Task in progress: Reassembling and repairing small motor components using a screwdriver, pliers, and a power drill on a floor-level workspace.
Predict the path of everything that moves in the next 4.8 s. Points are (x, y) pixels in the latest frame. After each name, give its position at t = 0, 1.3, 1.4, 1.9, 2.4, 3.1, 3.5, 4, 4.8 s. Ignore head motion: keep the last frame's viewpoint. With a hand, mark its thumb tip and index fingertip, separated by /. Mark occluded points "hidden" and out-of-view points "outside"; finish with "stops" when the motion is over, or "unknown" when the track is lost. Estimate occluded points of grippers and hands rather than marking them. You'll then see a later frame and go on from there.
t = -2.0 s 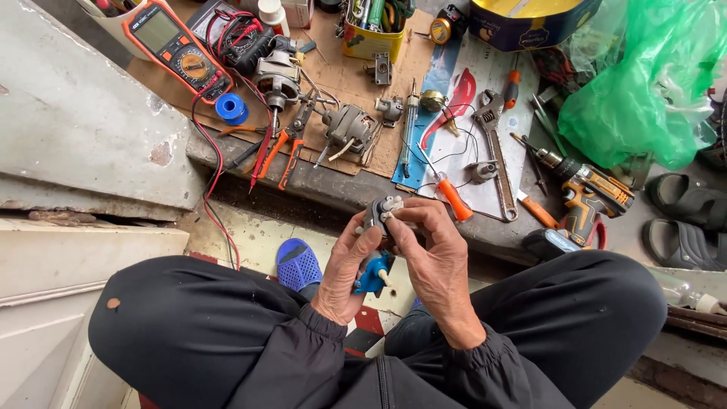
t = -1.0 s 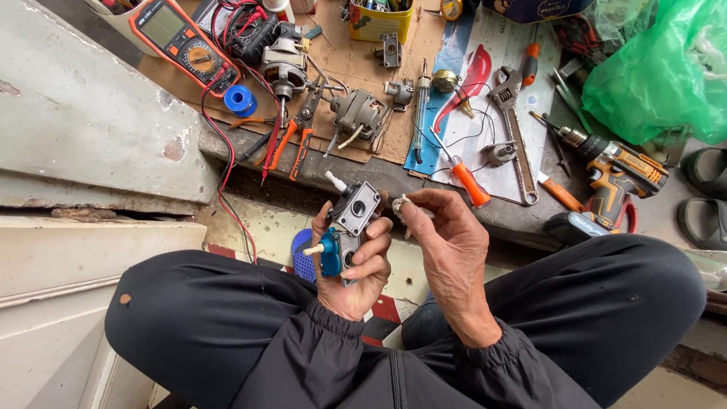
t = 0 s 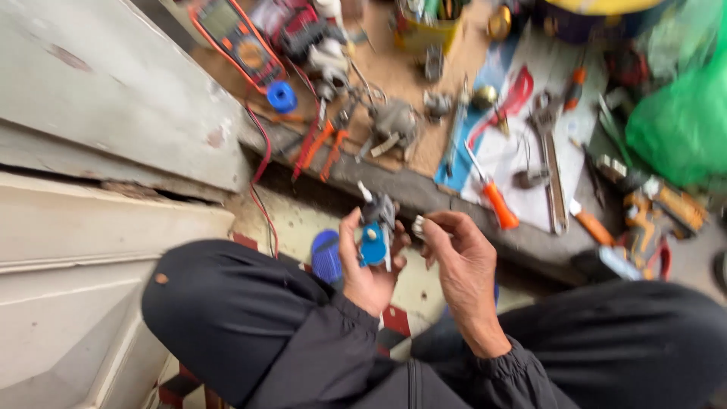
blue and black fan gearbox pair: (376, 229) (302, 189) (285, 212) (277, 218) (271, 213) (262, 205) stops
crumpled white tissue wad: (419, 225) (464, 149) stops
grey metal gearbox housing: (437, 105) (437, 105) (437, 105) (437, 105) (437, 105) (437, 105) (437, 105) (460, 96) (555, 92)
left hand: (354, 206)/(391, 202) (310, 187)/(309, 175) (294, 215)/(292, 208) (275, 220)/(271, 209) (245, 135)/(246, 126) (441, 159)/(440, 142) (442, 145)/(436, 142) (437, 125)/(442, 100) (496, 163)/(477, 106)
right hand: (424, 223)/(426, 218) (496, 135)/(496, 119) (499, 142)/(499, 121) (493, 181)/(497, 168) (542, 111)/(555, 87) (612, 117)/(615, 97) (590, 137)/(593, 124) (590, 130)/(591, 117) (566, 136)/(562, 118)

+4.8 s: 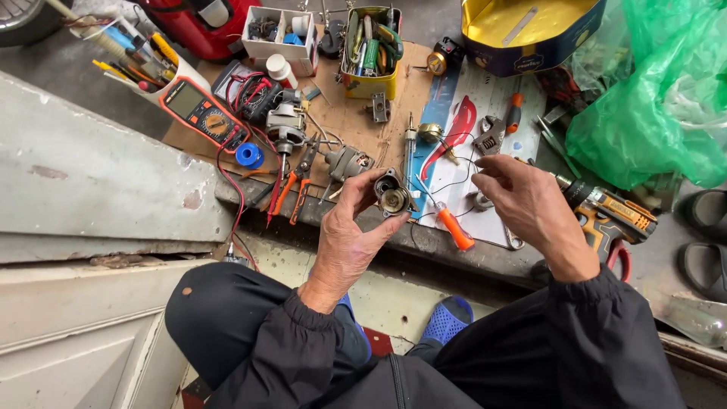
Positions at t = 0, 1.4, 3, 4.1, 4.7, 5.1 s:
grey metal gearbox housing: (391, 194) (403, 220) (349, 233) (338, 232) (339, 234) (342, 236)
orange and black cordless drill: (611, 214) (611, 214) outside (458, 341) (461, 334) (465, 338)
left hand: (411, 220)/(386, 172) (387, 214)/(393, 213) (353, 203)/(375, 201) (338, 206)/(364, 200) stops
right hand: (478, 181)/(477, 162) (500, 233)/(510, 209) outside (420, 352)/(435, 329) (420, 349)/(436, 323) (425, 357)/(439, 323)

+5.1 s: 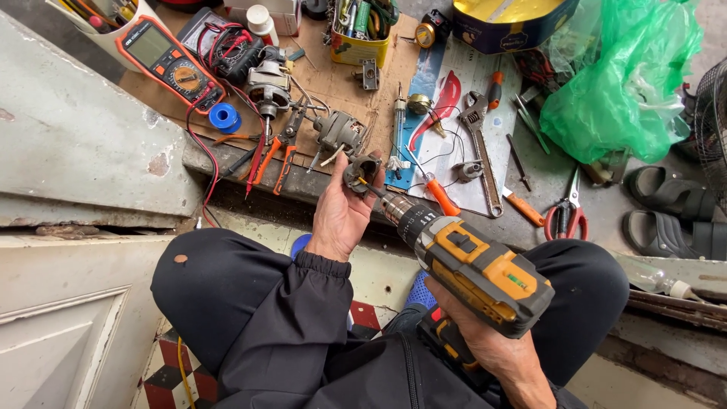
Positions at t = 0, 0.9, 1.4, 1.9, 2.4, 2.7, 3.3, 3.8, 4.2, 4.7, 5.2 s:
grey metal gearbox housing: (361, 174) (358, 175) (356, 173) (356, 173) (350, 175) (365, 181) (388, 151) (441, 183) (388, 179) (395, 201) (408, 201)
orange and black cordless drill: (477, 269) (473, 272) (484, 271) (499, 262) (611, 249) outside (588, 184) stops
left hand: (338, 156)/(358, 154) (340, 154)/(357, 155) (335, 161)/(355, 161) (335, 162)/(357, 160) (333, 164)/(348, 161) (349, 167)/(368, 165) (375, 138)/(398, 139) (430, 150)/(441, 166) (375, 159)/(399, 161) (371, 186)/(387, 186) (385, 184)/(397, 191)
right hand: (434, 295)/(443, 264) (446, 297)/(455, 267) (441, 295)/(450, 265) (452, 279)/(456, 264) (547, 273)/(567, 229) (684, 177)/(714, 144) (618, 199)/(622, 202) (457, 175)/(437, 169) (443, 204)/(428, 205) (382, 214)/(400, 200) (395, 211)/(408, 215)

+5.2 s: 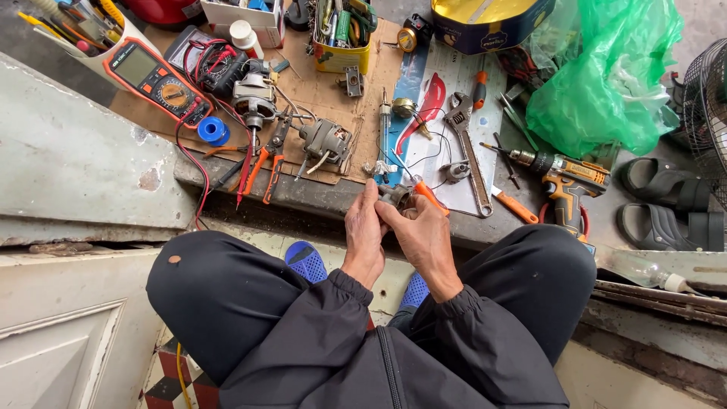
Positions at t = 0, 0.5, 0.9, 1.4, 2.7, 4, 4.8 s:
grey metal gearbox housing: (394, 198) (399, 198) (390, 201) (392, 195) (395, 206) (392, 208) (357, 195)
left hand: (371, 182)/(384, 189) (376, 183)/(391, 186) (368, 187)/(379, 190) (369, 177)/(383, 184) (383, 192)/(385, 193) (378, 190)/(381, 201) (338, 185)/(349, 190)
right hand: (380, 207)/(394, 211) (385, 205)/(395, 208) (372, 205)/(393, 210) (378, 205)/(394, 209) (404, 201)/(408, 221) (378, 210)/(402, 210) (426, 195)/(415, 205)

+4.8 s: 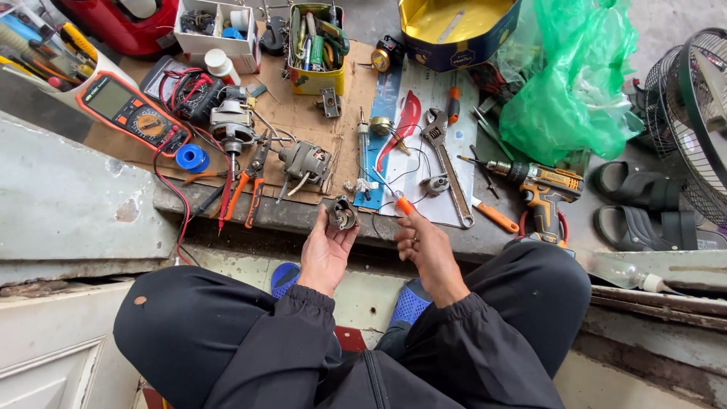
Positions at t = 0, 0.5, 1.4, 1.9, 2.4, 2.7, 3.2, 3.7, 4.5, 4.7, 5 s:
grey metal gearbox housing: (342, 214) (332, 215) (344, 214) (349, 200) (354, 216) (346, 197) (341, 193) (339, 202) (353, 204) (352, 207) (345, 206)
left hand: (323, 204)/(334, 209) (311, 202)/(326, 210) (330, 200)/(339, 208) (339, 191)/(351, 194) (351, 214)/(345, 216) (346, 193)/(352, 194) (360, 191)/(342, 191) (350, 199)/(337, 191) (348, 205)/(346, 195) (344, 206)/(343, 196) (337, 205)/(338, 195)
right hand: (409, 211)/(399, 222) (428, 213)/(410, 203) (416, 176)/(415, 177) (333, 64)/(333, 58) (299, 45)/(298, 38) (384, 48)/(383, 55) (462, 180)/(464, 178) (417, 229)/(422, 222) (532, 181)/(529, 181) (516, 183)/(509, 185) (507, 188)/(502, 189)

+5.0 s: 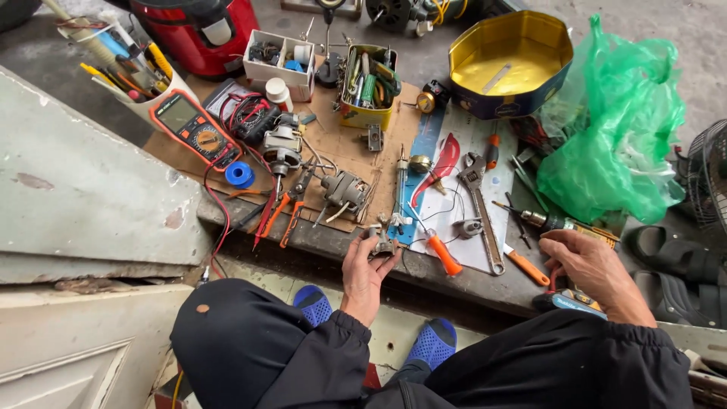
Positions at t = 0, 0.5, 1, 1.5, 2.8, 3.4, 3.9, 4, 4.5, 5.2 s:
grey metal gearbox housing: (379, 243) (383, 237) (382, 238) (381, 245) (416, 242) (393, 237) (388, 237) (386, 239) (386, 244) (388, 245)
orange-handled flat file: (526, 266) (526, 266) (526, 266) (526, 266) (526, 266) (512, 273) (495, 282) (463, 276) (448, 280) (457, 282)
left hand: (373, 242)/(373, 232) (374, 241)/(373, 225) (378, 246)/(375, 224) (398, 254)/(381, 221) (409, 229)/(410, 226) (391, 231)/(384, 214) (377, 222)/(387, 220) (377, 222)/(384, 221) (379, 226)/(378, 226) (385, 231)/(382, 227)
right hand: (547, 245)/(540, 245) (546, 246)/(537, 250) (541, 246)/(534, 246) (459, 249)/(459, 240) (555, 244)/(556, 238) (536, 251)/(547, 247) (499, 294)/(499, 272) (467, 297)/(463, 272) (444, 288)/(440, 273) (448, 293)/(442, 271)

